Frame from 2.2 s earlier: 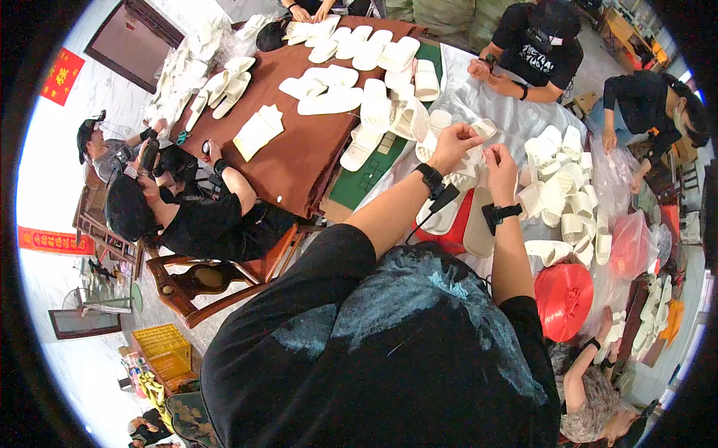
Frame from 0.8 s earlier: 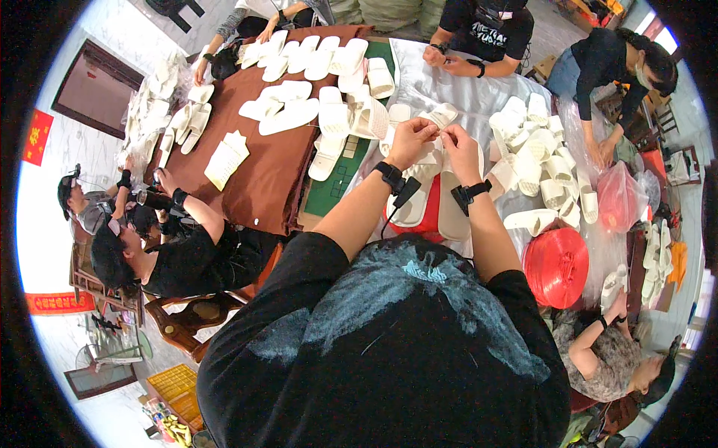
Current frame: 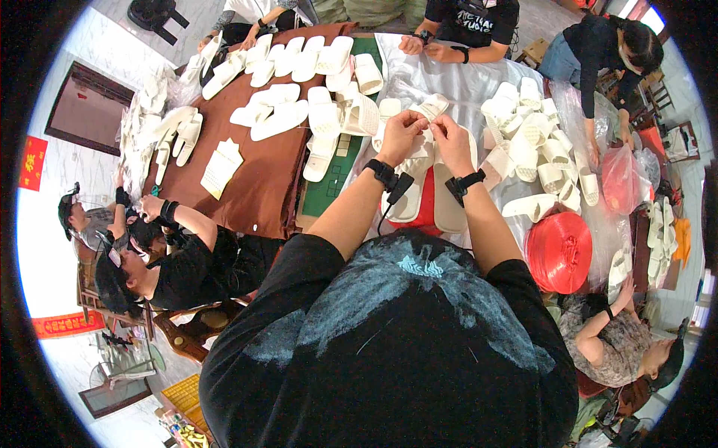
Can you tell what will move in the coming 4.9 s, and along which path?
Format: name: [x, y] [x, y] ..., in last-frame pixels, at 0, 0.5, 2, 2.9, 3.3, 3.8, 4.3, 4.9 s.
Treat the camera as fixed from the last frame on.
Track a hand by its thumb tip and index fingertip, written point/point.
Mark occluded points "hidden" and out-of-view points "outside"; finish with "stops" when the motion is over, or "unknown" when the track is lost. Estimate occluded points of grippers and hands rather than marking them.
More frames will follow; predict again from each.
white slide slipper: [411, 181] [411, 181] [411, 181] [411, 181] [411, 181] [411, 181] [411, 181] [409, 166]
white slide slipper: [450, 190] [450, 190] [450, 190] [450, 190] [450, 190] [450, 190] [450, 190] [451, 154]
thin plastic string: [430, 122] [429, 122] [431, 122] [431, 125] [431, 122] [413, 109] [350, 129] [261, 167]
left hand: [425, 120]/[426, 123] [427, 122]/[425, 122] [428, 123]/[428, 122] [426, 123]/[427, 124] [427, 120]/[427, 122] [405, 105]/[407, 107] [200, 110]/[205, 105] [231, 168]/[235, 166]
right hand: [432, 126]/[436, 126] [433, 126]/[436, 126] [434, 124]/[435, 124] [436, 127]/[439, 126] [437, 124]/[438, 123] [458, 115]/[455, 101] [469, 194]/[466, 186] [423, 170]/[429, 165]

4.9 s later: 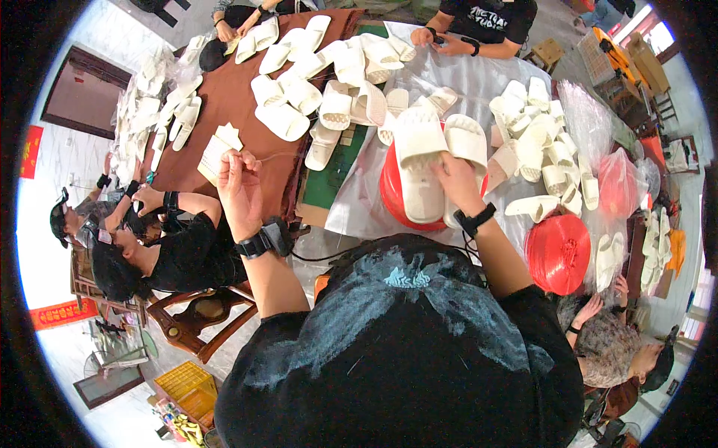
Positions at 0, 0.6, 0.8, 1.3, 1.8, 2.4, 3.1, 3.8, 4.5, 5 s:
white slide slipper: [421, 162] [536, 158] [544, 170] [546, 177] [538, 178] [540, 196] [427, 162] [412, 162] [419, 159] [469, 176]
white slide slipper: [467, 155] [579, 199] [594, 210] [593, 218] [589, 218] [590, 241] [479, 167] [467, 173] [469, 158] [520, 190]
thin plastic string: [265, 159] [307, 148] hidden hidden hidden hidden [355, 177] hidden hidden hidden
left hand: [232, 159]/[237, 157] [290, 136]/[293, 139] [312, 132]/[316, 135] [325, 143]/[329, 148] [320, 155]/[324, 159] [330, 162]/[334, 166] [341, 167]/[345, 171] [368, 132]/[371, 133] [398, 120]/[402, 121] [453, 134]/[458, 137]
right hand: [431, 165]/[437, 160] [558, 181]/[553, 166] [563, 197]/[560, 180] [572, 205]/[564, 184] [568, 205]/[562, 185] [576, 225]/[569, 200] [452, 166]/[452, 157] [493, 208]/[494, 202] [470, 209]/[474, 200] [489, 228]/[501, 221]

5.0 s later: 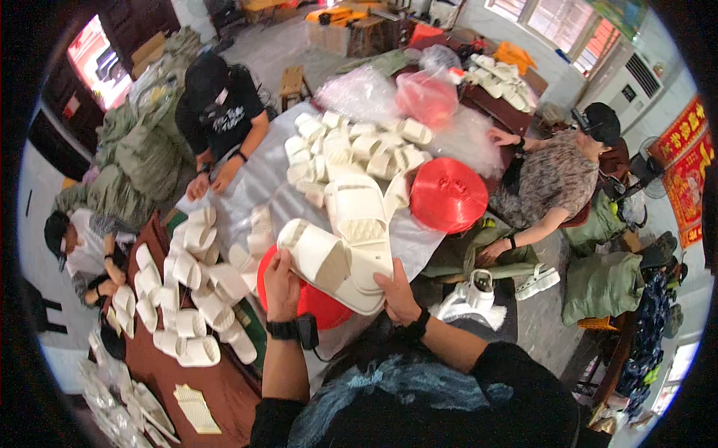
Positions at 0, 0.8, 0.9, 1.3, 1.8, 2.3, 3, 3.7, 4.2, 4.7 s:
white slide slipper: [325, 263] [543, 99] [498, 97] [498, 97] [498, 97] hidden hidden hidden hidden hidden
white slide slipper: [361, 230] [562, 110] [515, 102] [515, 102] [515, 102] hidden hidden hidden hidden hidden
white slide slipper: [193, 351] [193, 351] [193, 351] [193, 351] [193, 351] [193, 351] [193, 351] [193, 351] [201, 357] [223, 346]
white slide slipper: [188, 323] [188, 323] [188, 323] [188, 323] [188, 323] [188, 323] [188, 323] [193, 317] [194, 336] [211, 322]
thin plastic string: hidden hidden hidden [390, 226] [369, 262] [308, 324] [305, 280] [332, 283] [324, 268] [325, 259]
left hand: [285, 252]/[291, 249] [362, 243]/[363, 244] [344, 271]/[345, 272] [391, 230]/[391, 230] [355, 264]/[348, 260] outside outside [204, 325]/[188, 325] [188, 348]/[190, 346] [197, 345]/[202, 338]
right hand: [377, 273]/[380, 255] [549, 116]/[551, 120] [495, 98]/[478, 105] [429, 156]/[417, 155] [385, 264]/[386, 272] [311, 323]/[315, 326] [311, 283]/[313, 285] [338, 281]/[340, 286] [335, 268]/[338, 273] [335, 255]/[337, 261]

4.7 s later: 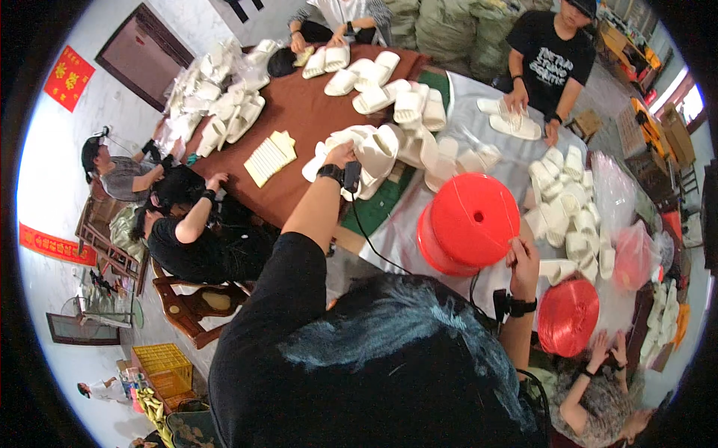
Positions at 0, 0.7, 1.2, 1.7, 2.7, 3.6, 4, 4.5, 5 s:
white slide slipper: [361, 166] [397, 153] [446, 178] [499, 243] [494, 237] stops
white slide slipper: [375, 146] [416, 146] [464, 136] [433, 203] [453, 210] [461, 210] stops
thin plastic string: [508, 230] [509, 242] [504, 230] hidden hidden [455, 267] [449, 273] [450, 267] [468, 240]
left hand: [344, 140]/[352, 143] [380, 142]/[385, 145] [436, 143]/[440, 126] [496, 250]/[509, 241] [440, 210]/[436, 194] [460, 241]/[451, 255] [456, 239]/[444, 251] [456, 238]/[442, 255] [468, 214]/[457, 230]
right hand: [516, 237]/[510, 241] [516, 254]/[510, 256] [529, 248]/[523, 246] [521, 239]/[516, 239] [550, 251]/[552, 246] [467, 288]/[470, 284] [465, 293]/[467, 289] [461, 287]/[464, 288] [470, 263]/[474, 268]

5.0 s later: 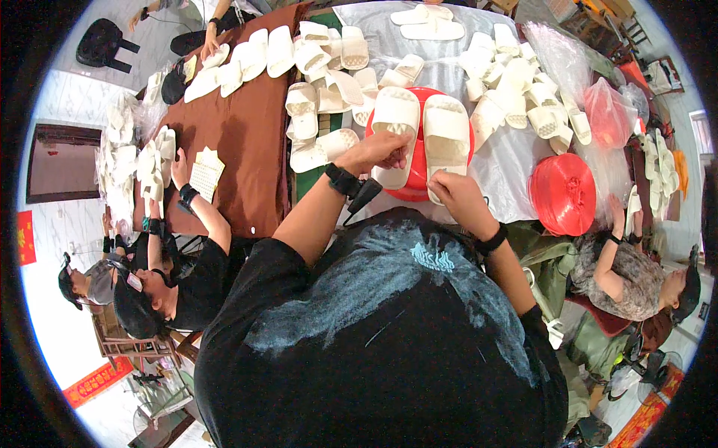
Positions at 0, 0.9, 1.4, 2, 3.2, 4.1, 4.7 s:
left hand: [409, 135]/[405, 157] [416, 89]/[402, 81] [423, 87]/[413, 83] [400, 78]/[383, 79] [461, 101]/[458, 97] [455, 91]/[451, 90] [428, 85]/[428, 84]
right hand: [431, 186]/[439, 189] [431, 150]/[434, 150] [432, 150]/[434, 151] [431, 150]/[431, 150] [436, 148]/[440, 149] [437, 153]/[439, 149] [436, 89]/[433, 79]

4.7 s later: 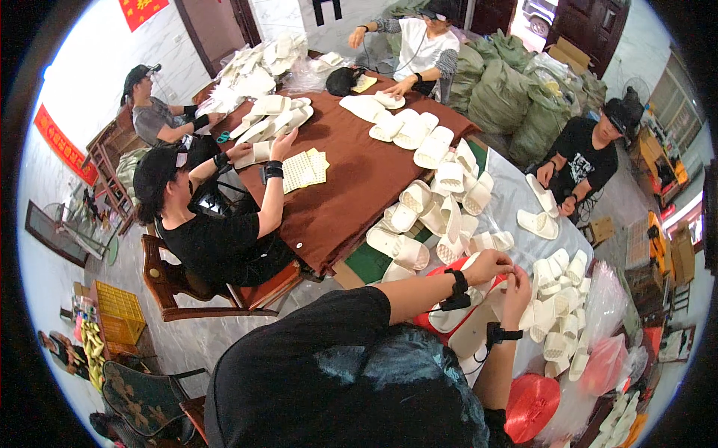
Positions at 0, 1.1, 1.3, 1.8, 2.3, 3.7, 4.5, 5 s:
left hand: [510, 269]/[510, 268] [508, 260]/[509, 263] [508, 264]/[509, 265] [509, 266]/[510, 267] [507, 261]/[506, 260] [506, 264]/[506, 264] [500, 262]/[499, 263] [497, 255]/[496, 257]
right hand: [512, 276]/[515, 268] [507, 272]/[507, 276] [505, 273]/[504, 275] [507, 273]/[506, 275] [506, 271]/[505, 276] [508, 273]/[507, 275] [503, 272]/[504, 274] [498, 269]/[501, 269]

